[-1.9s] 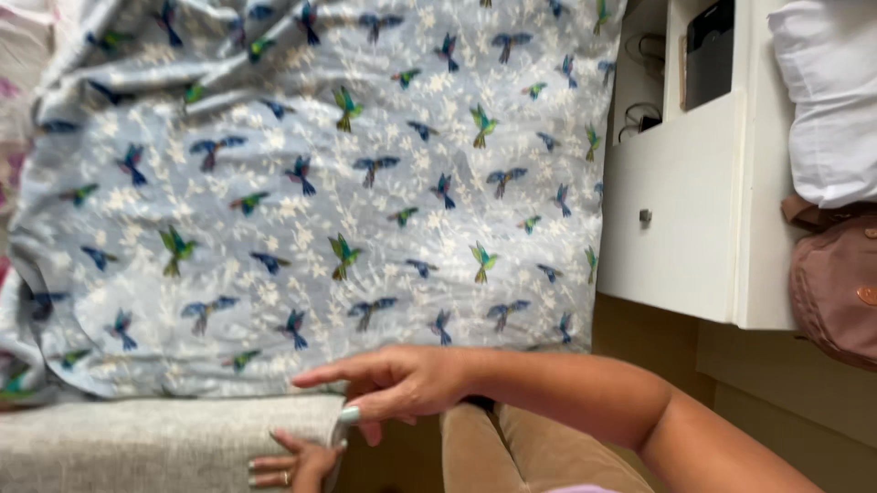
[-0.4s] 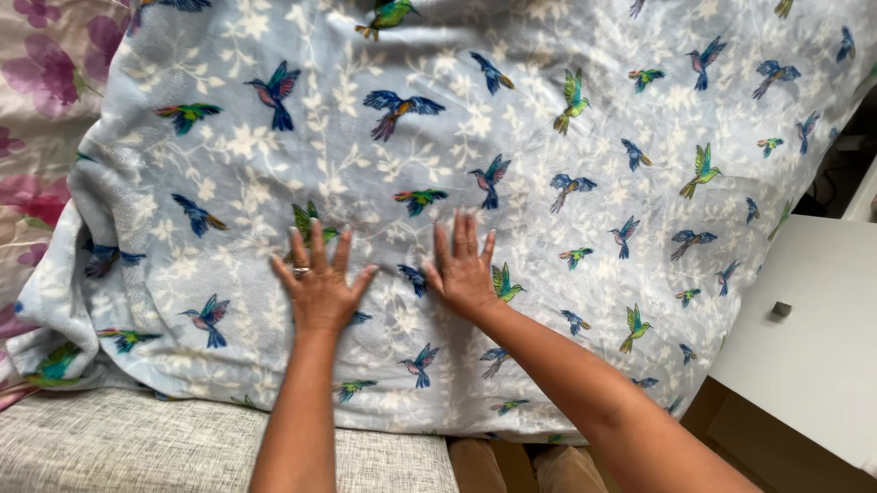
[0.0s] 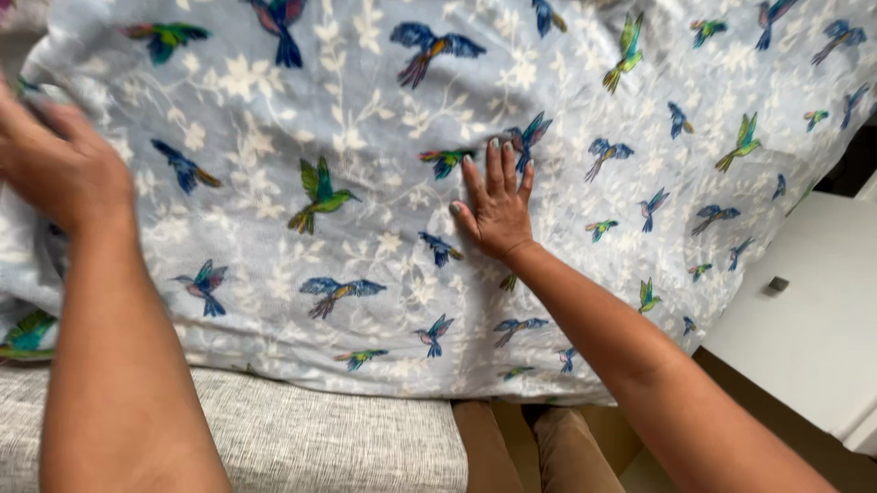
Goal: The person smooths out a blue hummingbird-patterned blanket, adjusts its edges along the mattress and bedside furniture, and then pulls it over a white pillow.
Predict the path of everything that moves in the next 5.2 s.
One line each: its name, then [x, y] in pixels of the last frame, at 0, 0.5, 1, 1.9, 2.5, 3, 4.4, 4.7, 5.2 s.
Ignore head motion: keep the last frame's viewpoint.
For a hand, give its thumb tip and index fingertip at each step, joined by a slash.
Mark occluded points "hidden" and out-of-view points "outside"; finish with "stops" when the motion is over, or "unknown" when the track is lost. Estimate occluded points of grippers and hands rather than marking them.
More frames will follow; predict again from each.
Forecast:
blue hummingbird-patterned blanket: [425, 185] [462, 172] [526, 199] [509, 283] [526, 279] [558, 287] [556, 222] [558, 229] [596, 241]
left hand: [55, 107]/[25, 101] [115, 247]/[86, 249] [260, 353]/[187, 281] [342, 422]/[337, 399] [260, 383]/[268, 367] [220, 354]/[235, 337] [287, 219]/[267, 211] [265, 275]/[246, 252] [234, 391]/[232, 364]
right hand: [453, 201]/[465, 155] [455, 200]/[464, 153] [397, 174]/[418, 150] [348, 408]/[342, 389] [321, 430]/[280, 407] [393, 463]/[400, 463] [496, 157]/[497, 147] [489, 237]/[490, 226] [417, 415]/[408, 398]

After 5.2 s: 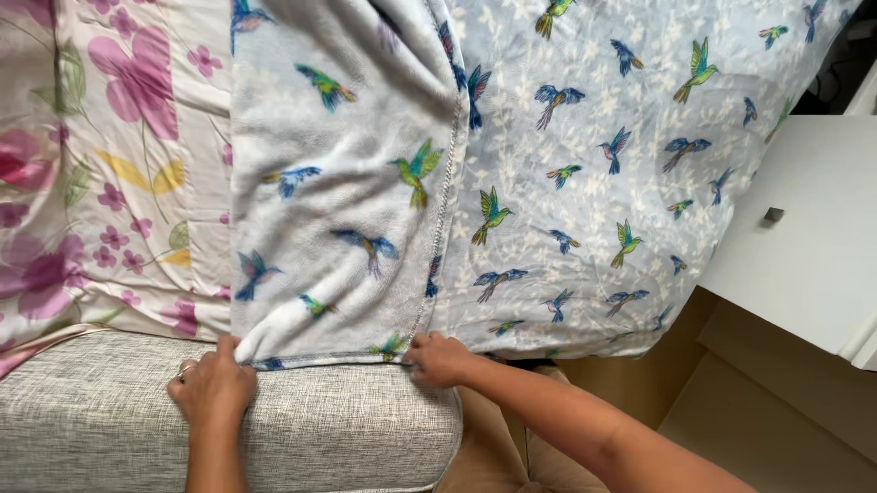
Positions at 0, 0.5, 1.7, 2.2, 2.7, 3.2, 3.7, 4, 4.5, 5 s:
blue hummingbird-patterned blanket: [493, 171] [492, 151] [501, 163] [475, 134] [491, 111] [493, 180] [492, 159] [511, 148] [499, 111] [501, 131]
left hand: [240, 364]/[238, 343] [237, 339]/[221, 330] [360, 305]/[339, 282] [490, 381]/[479, 357] [429, 395]/[372, 384] [454, 422]/[405, 394] [458, 423]/[410, 399] [448, 410]/[405, 391] [358, 284]/[308, 264] [247, 23]/[200, 2]
right hand: [409, 374]/[401, 362] [427, 364]/[414, 357] [565, 306]/[573, 272] [585, 346]/[575, 329] [658, 376]/[648, 362] [624, 382]/[611, 365] [631, 375]/[621, 361] [619, 377]/[606, 362] [584, 337]/[574, 327] [496, 349]/[488, 339]

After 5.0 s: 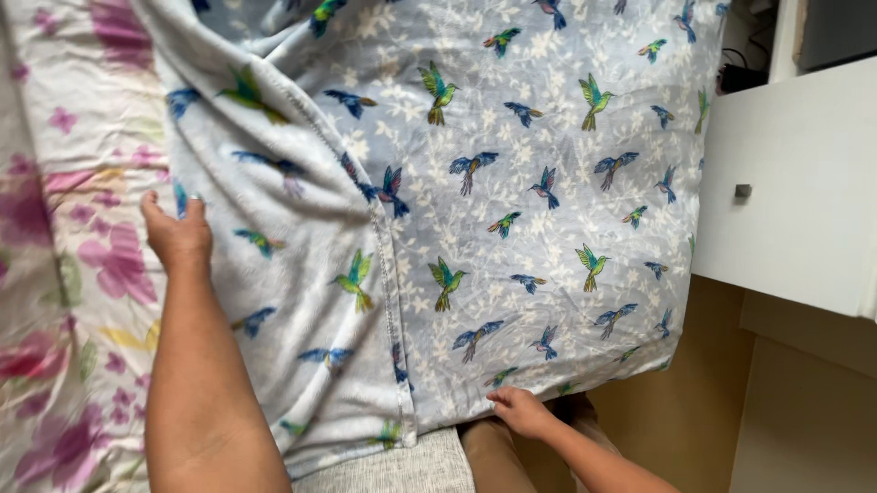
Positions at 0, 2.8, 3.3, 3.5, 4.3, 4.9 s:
blue hummingbird-patterned blanket: [438, 205] [514, 268] [532, 272] [527, 272] [510, 275] [534, 278]
left hand: [193, 196]/[153, 193] [588, 436]/[585, 413] [586, 352]/[581, 336] [589, 398]/[588, 383] [449, 407]/[443, 406] [483, 422]/[467, 424]
right hand: [496, 406]/[487, 397] [673, 446]/[672, 449] [604, 361]/[597, 342] [615, 403]/[609, 394] [587, 394]/[581, 383] [627, 369]/[635, 354]

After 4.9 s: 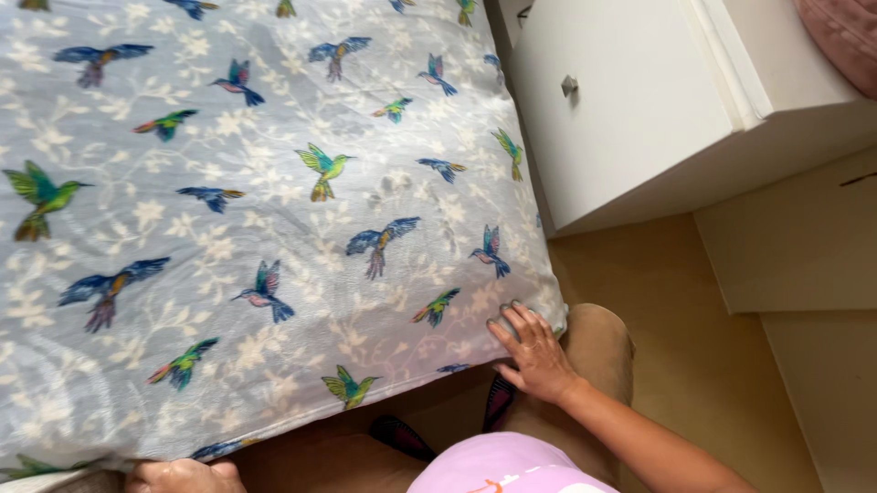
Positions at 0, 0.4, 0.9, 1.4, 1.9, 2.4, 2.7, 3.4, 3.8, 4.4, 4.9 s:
blue hummingbird-patterned blanket: [267, 212] [279, 228] [262, 209] [262, 211] [239, 206] [217, 204] [224, 197] [211, 171] [244, 176] [290, 195] [319, 192]
left hand: [213, 477]/[159, 476] [219, 427]/[198, 442] [344, 214]/[306, 187] [498, 367]/[496, 326] [200, 234]/[151, 223] [493, 348]/[488, 303] [357, 291]/[342, 267] [409, 305]/[388, 273] [406, 307]/[386, 275] [452, 369]/[459, 344] [455, 370]/[460, 370]
right hand: [502, 361]/[492, 325] [527, 358]/[521, 349] [451, 320]/[441, 303] [406, 213]/[402, 177] [548, 286]/[550, 270] [527, 271]/[537, 246] [412, 273]/[411, 236] [532, 301]/[545, 277] [535, 307]/[546, 288] [502, 378]/[505, 332] [547, 366]/[538, 354]

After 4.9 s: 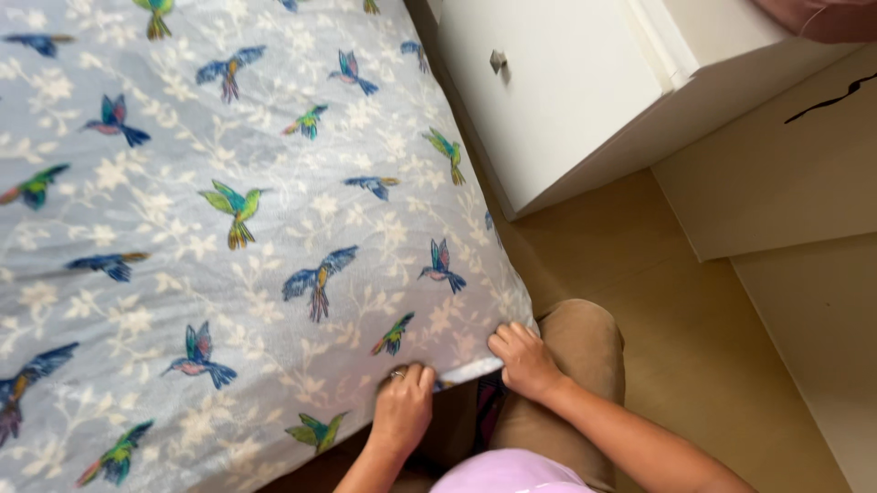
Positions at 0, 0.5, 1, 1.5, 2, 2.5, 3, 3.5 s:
blue hummingbird-patterned blanket: [240, 226] [235, 201] [275, 238] [271, 294] [253, 296] [244, 295] [201, 286] [190, 221]
left hand: [421, 385]/[426, 386] [421, 382]/[419, 373] [434, 394]/[425, 384] [315, 294]/[288, 270] [421, 389]/[406, 345] [398, 397]/[407, 366] [422, 422]/[429, 405] [89, 364]/[10, 362]
right hand: [514, 362]/[503, 352] [526, 254]/[525, 257] [534, 271]/[539, 277] [407, 304]/[394, 274] [381, 289]/[367, 253] [402, 346]/[376, 324] [334, 325]/[312, 293] [406, 279]/[397, 250]

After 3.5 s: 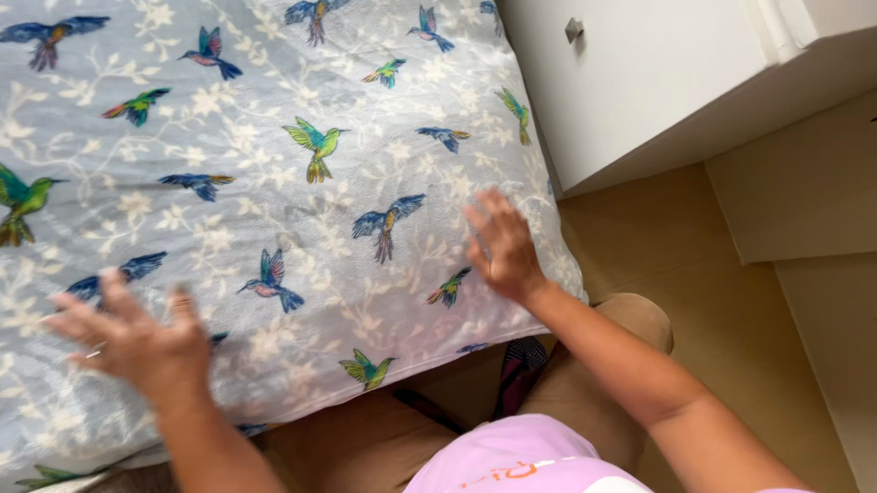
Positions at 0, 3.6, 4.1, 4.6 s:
right hand: [471, 240]/[466, 210] [654, 45]/[648, 58] outside outside

